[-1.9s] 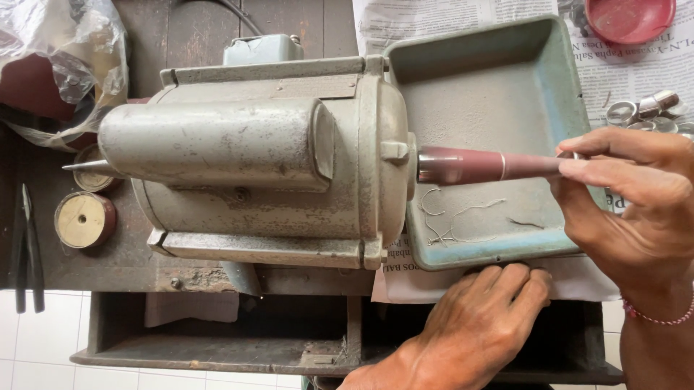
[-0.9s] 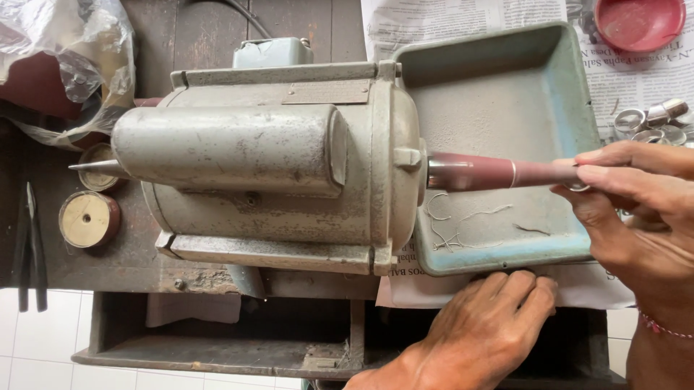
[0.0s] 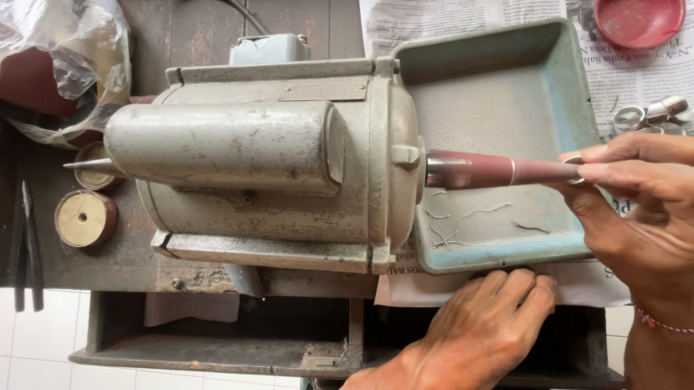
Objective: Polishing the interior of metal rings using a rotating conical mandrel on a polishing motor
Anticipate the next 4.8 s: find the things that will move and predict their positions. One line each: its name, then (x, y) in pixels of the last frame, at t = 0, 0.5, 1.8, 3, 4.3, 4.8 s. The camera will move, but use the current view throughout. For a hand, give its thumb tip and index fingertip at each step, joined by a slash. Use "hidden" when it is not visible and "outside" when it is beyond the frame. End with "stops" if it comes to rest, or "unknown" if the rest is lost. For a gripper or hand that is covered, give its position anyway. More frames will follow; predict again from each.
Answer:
silver band ring: (574, 170) (570, 170) (585, 172) (589, 179) (640, 207) (600, 180)
left hand: (532, 300)/(543, 288) (533, 300)/(544, 286) (531, 294)/(542, 287) (540, 299)/(549, 294) (555, 300)/(547, 293) (553, 300)/(549, 291)
right hand: (553, 175)/(590, 176) (556, 168)/(577, 177) (567, 175)/(613, 171) (579, 180)/(596, 189) (619, 214)/(668, 206) (582, 195)/(611, 186)

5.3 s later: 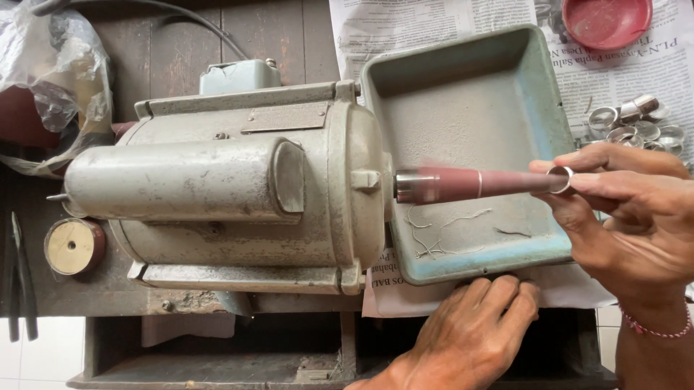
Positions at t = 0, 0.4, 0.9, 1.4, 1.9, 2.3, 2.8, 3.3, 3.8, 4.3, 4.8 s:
silver band ring: (558, 180) (574, 178) (623, 223) (631, 235) (629, 239) (644, 242) (652, 239) (628, 235) (628, 227) (612, 197) (540, 181)
left hand: (530, 303)/(530, 299) (536, 301)/(531, 293) (537, 308)/(531, 289) (536, 307)/(534, 287) (537, 305)/(533, 285) (536, 306)/(532, 285) (536, 308)/(534, 285) (536, 306)/(530, 282) (534, 305)/(530, 285) (535, 305)/(528, 288) (532, 301)/(520, 298)
right hand: (543, 183)/(556, 163) (552, 189)/(602, 167) (630, 236)/(639, 210) (657, 244)/(650, 221) (669, 248)/(639, 230) outside/(644, 227) outside/(646, 225) (660, 229)/(628, 213) (648, 255)/(639, 205) (603, 215)/(629, 183) (530, 204)/(554, 168)

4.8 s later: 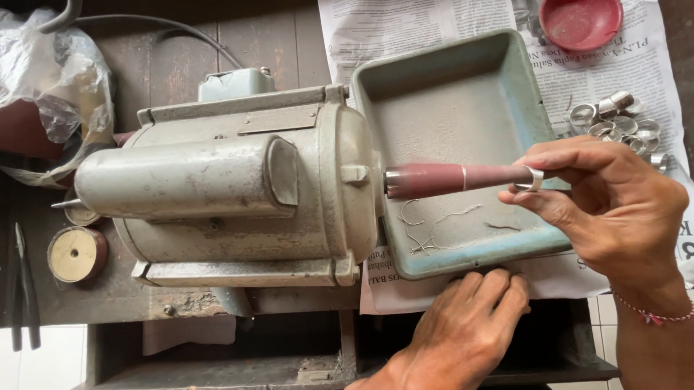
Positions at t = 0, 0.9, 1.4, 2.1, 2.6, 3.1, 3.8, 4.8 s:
silver band ring: (529, 179) (512, 176) (514, 176) (506, 177) (500, 177) stops
left hand: (528, 295)/(516, 293) (515, 295)/(519, 286) (514, 295)/(519, 286) (515, 295)/(519, 288) (512, 295)/(519, 287) (513, 297)/(519, 288) (510, 300)/(521, 287) (512, 294)/(519, 288)
right hand: (521, 201)/(542, 166) (507, 187)/(518, 159) (511, 180)/(511, 164) (499, 181)/(513, 161) (497, 182)/(501, 158) (498, 182)/(506, 157) (508, 177)/(498, 164) (494, 190)/(501, 161)

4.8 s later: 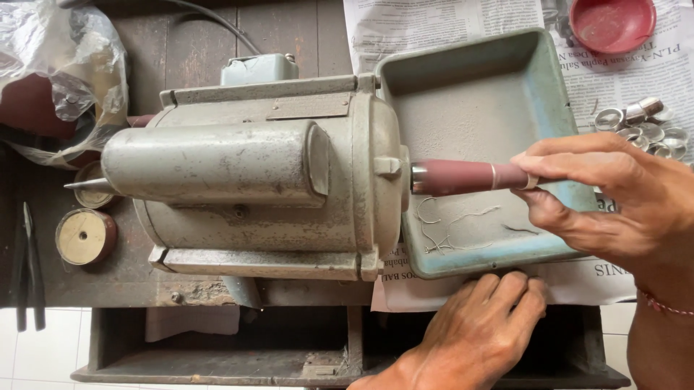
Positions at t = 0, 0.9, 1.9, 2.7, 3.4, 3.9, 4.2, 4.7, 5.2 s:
silver band ring: (530, 178) (546, 176) (580, 182) (552, 179) (535, 177) (594, 175) (610, 184) (598, 182) (555, 175)
left hand: (530, 296)/(538, 291) (527, 301)/(535, 295) (546, 302)/(538, 292) (540, 301)/(539, 289) (538, 304)/(535, 294) (543, 305)/(536, 297) (547, 299)/(539, 291) (546, 300)/(541, 289) (543, 304)/(538, 290)
right hand: (521, 189)/(534, 160) (536, 191)/(539, 160) (581, 197)/(608, 165) (556, 185)/(567, 162) (534, 184)/(546, 157) (584, 181)/(606, 152) (605, 191)/(614, 168) (587, 185)/(603, 158) (553, 183)/(572, 153)

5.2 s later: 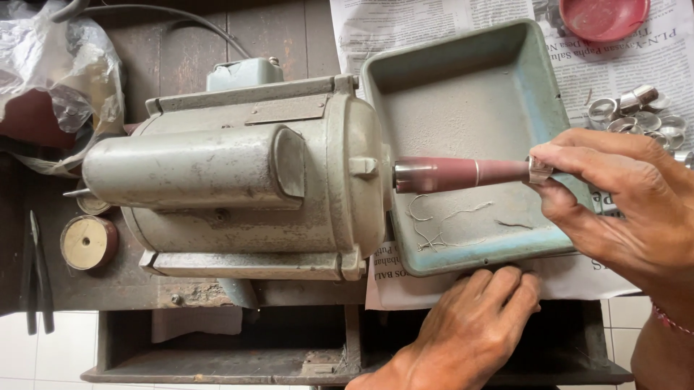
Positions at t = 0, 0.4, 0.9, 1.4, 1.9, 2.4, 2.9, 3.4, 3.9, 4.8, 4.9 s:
silver band ring: (539, 170) (630, 165) (625, 195) (617, 206) (653, 193) (628, 199) (628, 199) (628, 199) (628, 199) hidden hidden
silver ring with flat patterned face: hidden hidden hidden hidden hidden hidden hidden hidden (636, 138) (646, 165) (642, 172)
right hand: (539, 178)/(555, 147) (610, 177)/(608, 156) (601, 199)/(627, 181) (603, 216)/(620, 200) (639, 201)/(669, 184) outside/(676, 122) (676, 159)/(640, 134) (683, 146)/(638, 111) (636, 144)/(653, 129) (658, 161)/(649, 147) (655, 186)/(654, 153)

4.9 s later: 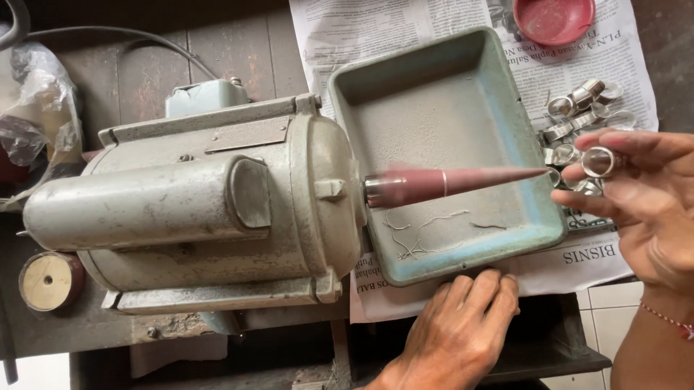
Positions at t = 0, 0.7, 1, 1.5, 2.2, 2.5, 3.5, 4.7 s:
silver ring with flat patterned face: (599, 163) (562, 181) (556, 178) (536, 173) (485, 173) (481, 173) (490, 170) (489, 171)
left hand: (517, 297)/(509, 280) (517, 292)/(510, 274) (520, 293)/(512, 272) (520, 295)/(512, 272) (498, 292)/(502, 283) stops
right hand: (611, 175)/(607, 144) (541, 201)/(580, 153) (537, 196)/(572, 153) (522, 188)/(541, 147) (474, 187)/(479, 155) (472, 184)/(482, 154) (480, 184)/(487, 155) (483, 191)/(482, 153)

